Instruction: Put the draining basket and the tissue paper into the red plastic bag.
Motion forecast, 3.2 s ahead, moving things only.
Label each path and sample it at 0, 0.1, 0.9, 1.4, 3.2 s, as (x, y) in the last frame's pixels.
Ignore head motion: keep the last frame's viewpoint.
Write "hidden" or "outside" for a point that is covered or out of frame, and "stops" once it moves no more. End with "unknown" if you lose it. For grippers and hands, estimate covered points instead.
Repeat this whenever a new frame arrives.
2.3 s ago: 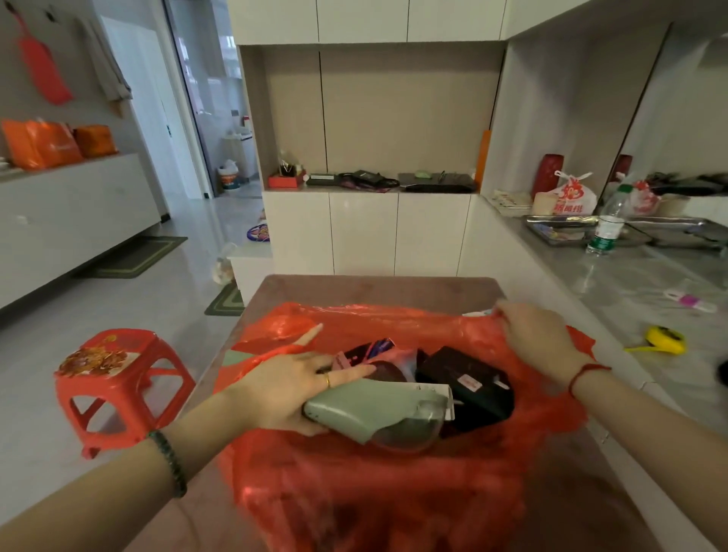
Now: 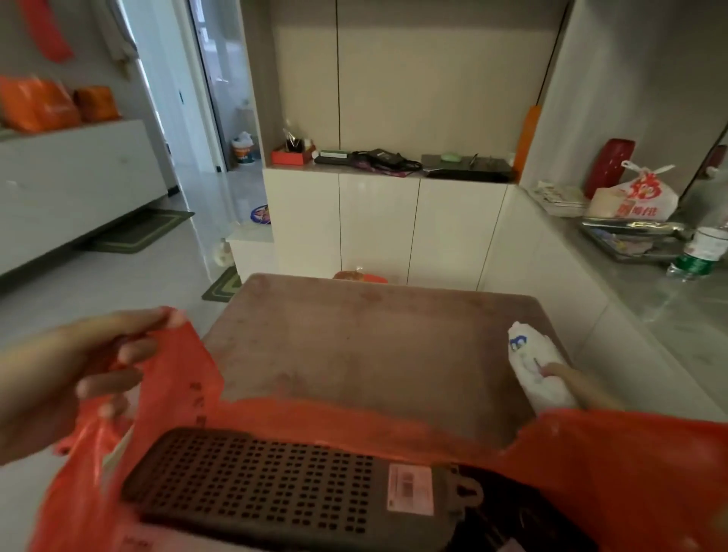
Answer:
white and blue tissue pack: hidden hidden (203, 536) outside outside

